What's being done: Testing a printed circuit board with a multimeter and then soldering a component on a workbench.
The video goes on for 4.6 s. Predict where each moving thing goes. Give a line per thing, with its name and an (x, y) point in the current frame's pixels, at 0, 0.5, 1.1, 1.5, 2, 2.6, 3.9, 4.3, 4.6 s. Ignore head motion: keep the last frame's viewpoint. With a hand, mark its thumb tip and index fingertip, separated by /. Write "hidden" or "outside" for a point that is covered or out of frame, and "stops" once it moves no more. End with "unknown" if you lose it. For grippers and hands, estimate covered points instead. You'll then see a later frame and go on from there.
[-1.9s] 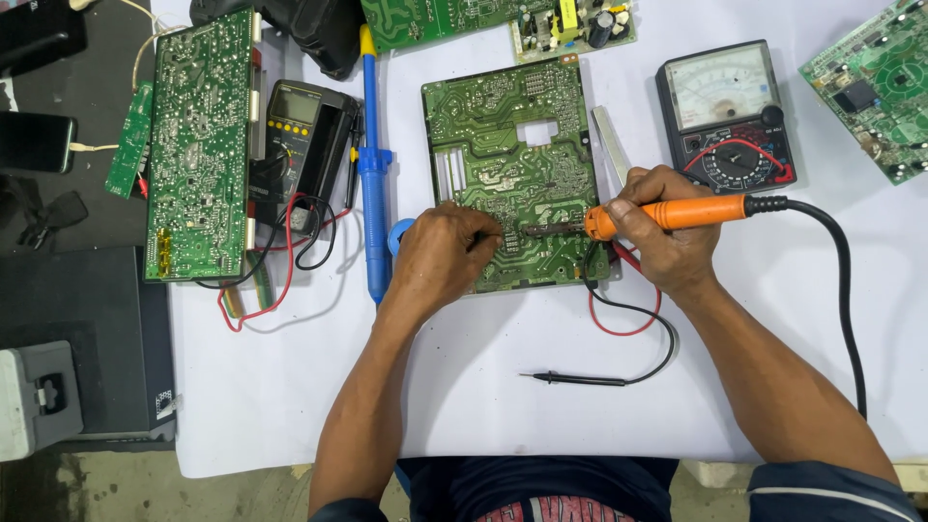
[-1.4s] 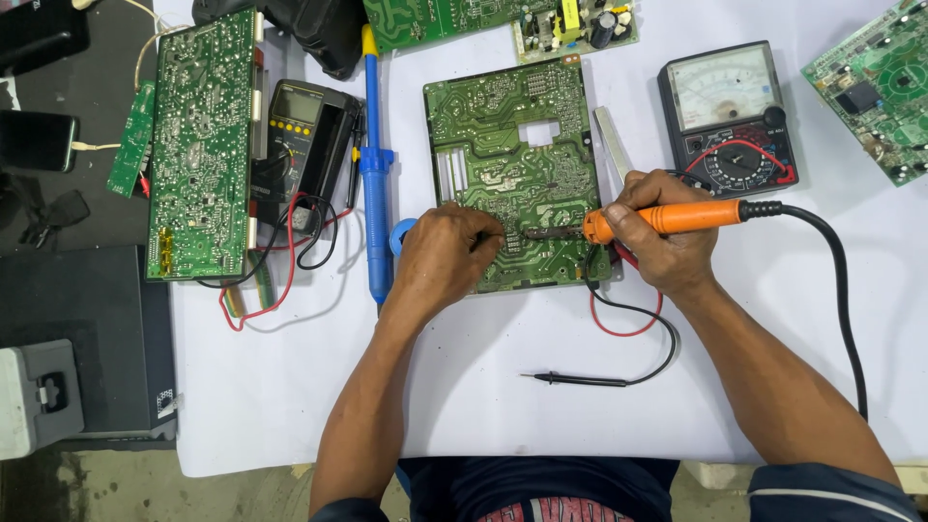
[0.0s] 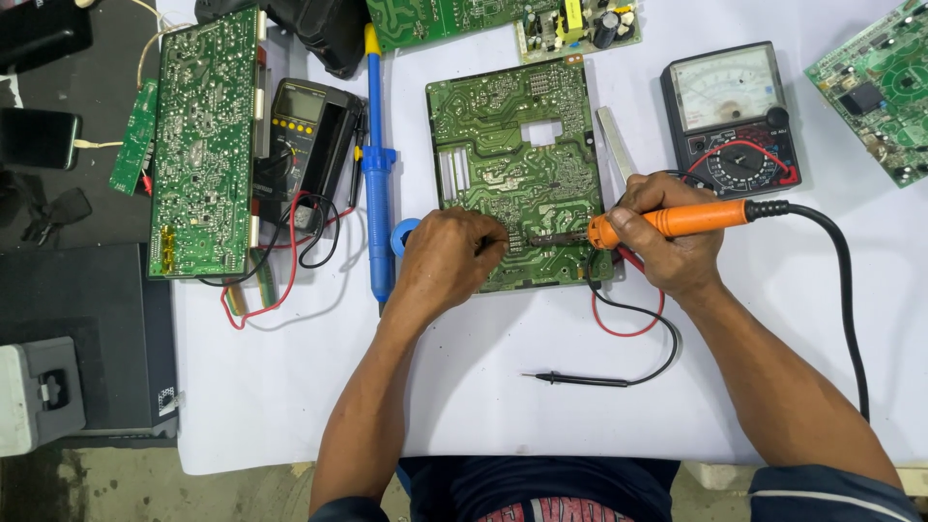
orange soldering iron: (660, 222) (658, 224) (659, 223) (649, 227) (638, 234) (639, 233) stops
thin solder wire: (513, 241) (513, 244) (513, 244) (495, 246) (498, 250) (496, 249) (501, 239) stops
left hand: (497, 248)/(503, 239) (494, 253)/(503, 244) (493, 254)/(502, 245) (475, 253)/(484, 242) (479, 256)/(487, 247) (477, 257)/(484, 248) (486, 246)/(482, 248) stops
right hand: (615, 206)/(632, 226) (613, 208)/(630, 229) (613, 209)/(631, 230) (605, 211)/(621, 231) (595, 220)/(610, 235) (597, 217)/(613, 235) (595, 213)/(609, 230) stops

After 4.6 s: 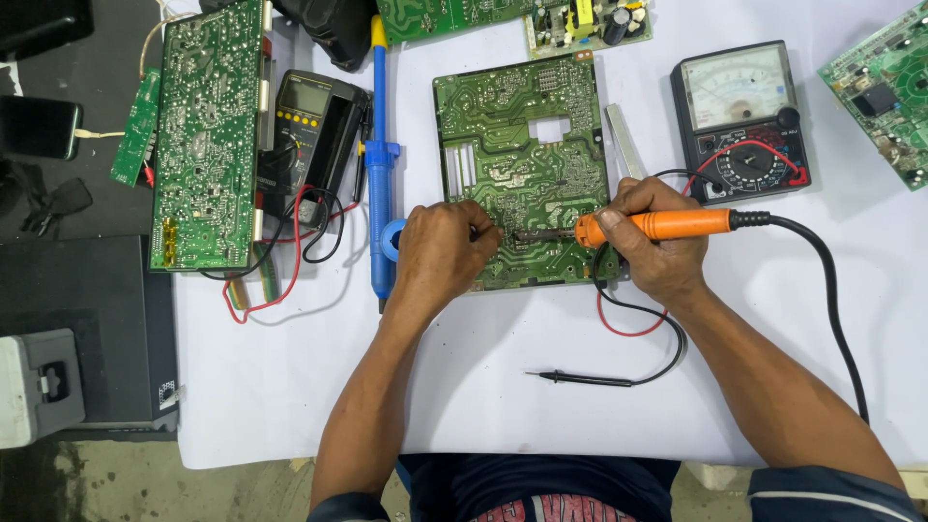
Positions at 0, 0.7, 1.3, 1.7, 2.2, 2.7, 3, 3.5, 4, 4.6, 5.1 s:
orange soldering iron: (645, 225) (644, 223) (636, 227) (600, 234) (590, 267) (602, 245) (646, 215) (651, 225) (638, 228) (637, 234) (640, 236)
thin solder wire: (506, 231) (505, 226) (500, 227) (531, 237) (547, 246) (556, 240) (502, 231) stops
left hand: (490, 239)/(487, 240) (489, 233)/(484, 235) (483, 232)/(479, 237) (519, 239)/(514, 237) (538, 249)/(531, 252) (545, 244)/(537, 242) (488, 238)/(490, 231) (477, 233)/(474, 229) stops
right hand: (604, 207)/(619, 227) (603, 204)/(616, 222) (596, 210)/(609, 223) (556, 241)/(556, 205) (555, 256)/(553, 243) (575, 236)/(568, 223) (615, 208)/(608, 198) (614, 210)/(618, 221) (603, 215)/(608, 229) (600, 221)/(608, 235) (604, 222)/(609, 237)

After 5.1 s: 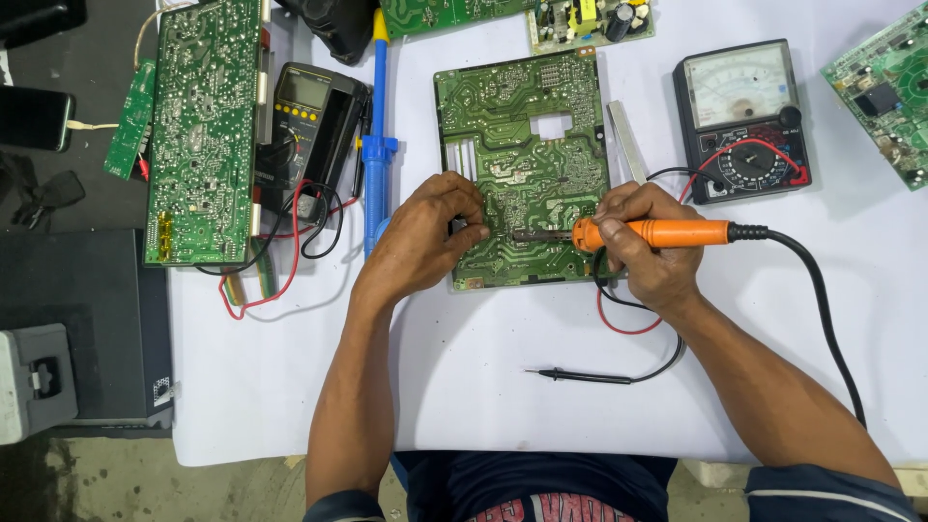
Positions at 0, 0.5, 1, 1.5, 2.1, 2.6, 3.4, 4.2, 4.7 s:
thin solder wire: (497, 231) (499, 236) (499, 240) (500, 236) (491, 237) (490, 242) stops
left hand: (481, 233)/(480, 229) (481, 238)/(481, 234) (481, 243)/(481, 237) (482, 240)/(482, 233) (474, 240)/(474, 236) (472, 247)/(472, 242) stops
right hand: (606, 220)/(611, 234) (604, 225)/(609, 237) (604, 229)/(607, 239) (604, 228)/(606, 238) (594, 233)/(597, 242) stops

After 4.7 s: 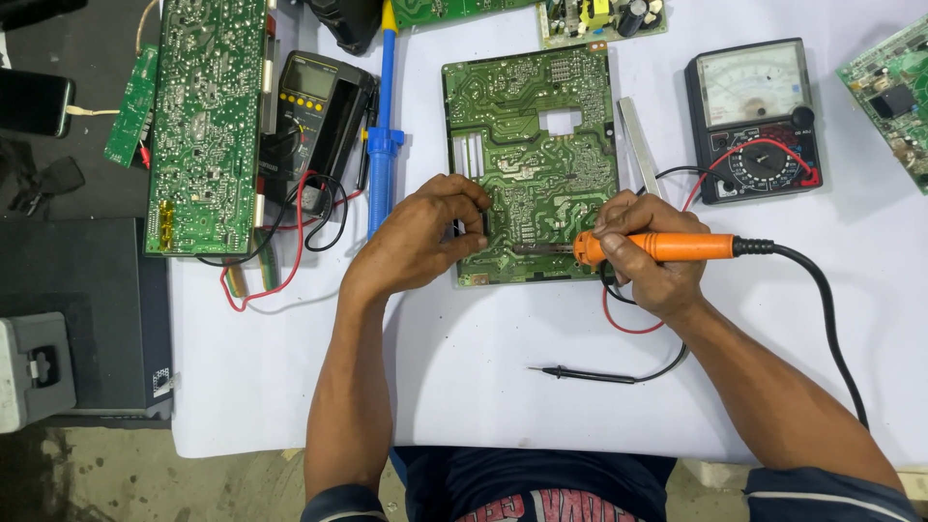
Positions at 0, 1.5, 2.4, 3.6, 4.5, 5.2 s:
orange soldering iron: (645, 246) (628, 239) (638, 226) (639, 219) (637, 208) (637, 201)
thin solder wire: (496, 244) (484, 233) (493, 219) (493, 211) (492, 196) (493, 190)
left hand: (477, 245)/(477, 243) (470, 237)/(470, 233) (477, 225)/(477, 219) (474, 218)/(473, 214) (478, 201)/(472, 203) (479, 193)/(471, 198)
right hand: (607, 235)/(606, 245) (592, 228)/(593, 231) (604, 215)/(605, 221) (604, 204)/(600, 205) (605, 194)/(600, 191) (605, 186)/(599, 182)

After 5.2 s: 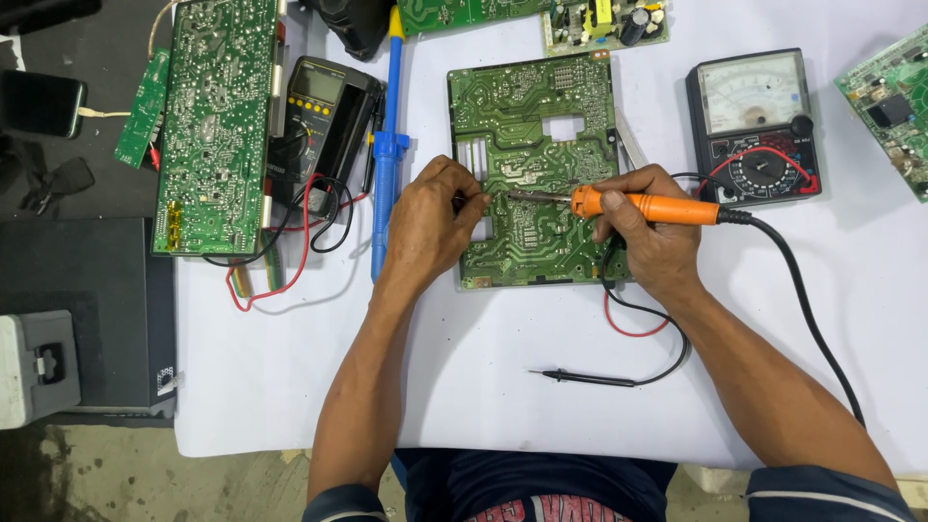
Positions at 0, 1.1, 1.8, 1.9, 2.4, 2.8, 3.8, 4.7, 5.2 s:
orange soldering iron: (638, 206) (622, 200) (610, 249) (623, 236) (741, 154) (728, 187) (713, 189) (702, 187) (699, 184)
thin solder wire: (496, 194) (521, 207) (565, 227) (570, 223) (559, 174) (555, 179) (552, 177) (550, 172) (548, 167)
left hand: (482, 197)/(474, 201) (509, 206)/(505, 206) (556, 228)/(552, 232) (562, 227)/(558, 227) (549, 172)/(543, 172) (540, 177)/(533, 185) (537, 179)/(531, 180) (537, 175)/(532, 177) (535, 170)/(528, 170)
right hand: (607, 191)/(601, 188) (581, 212)/(585, 174) (576, 235)/(574, 236) (585, 221)/(586, 220) (716, 139)/(720, 117) (693, 178)/(701, 176) (669, 175)/(673, 175) (656, 177)/(660, 174) (655, 171)/(658, 171)

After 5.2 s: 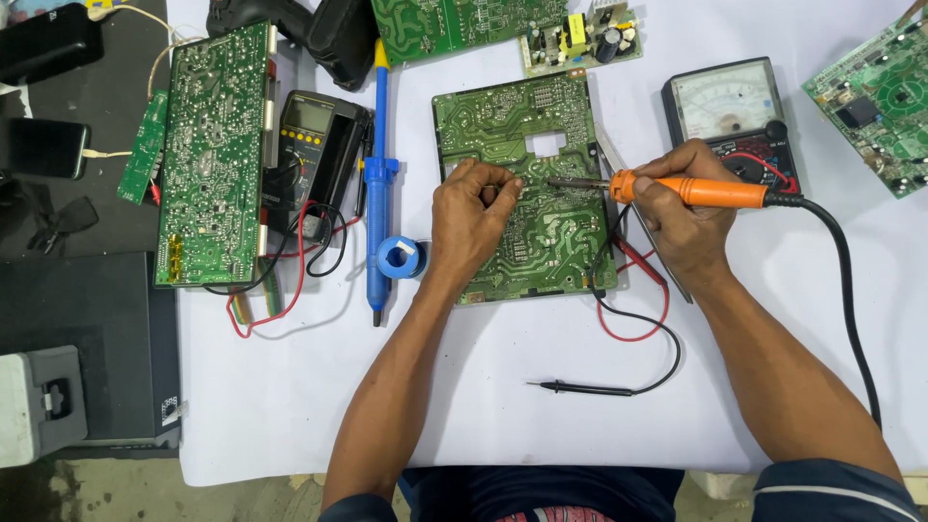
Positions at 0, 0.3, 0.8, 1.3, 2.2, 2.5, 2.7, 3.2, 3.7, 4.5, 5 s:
orange soldering iron: (679, 190) (679, 190) (684, 189) (675, 187) (683, 188) (685, 190) (681, 190) (686, 191) (685, 192) (694, 193) (699, 191)
right hand: (635, 180)/(638, 180) (637, 180)/(641, 180) (642, 178)/(644, 176) (635, 175)/(637, 174) (644, 174)/(646, 173) (646, 174)/(647, 174) (641, 174)/(643, 176) (645, 176)/(649, 177) (646, 179)/(650, 179) (661, 177)/(670, 184) (665, 178)/(676, 185)

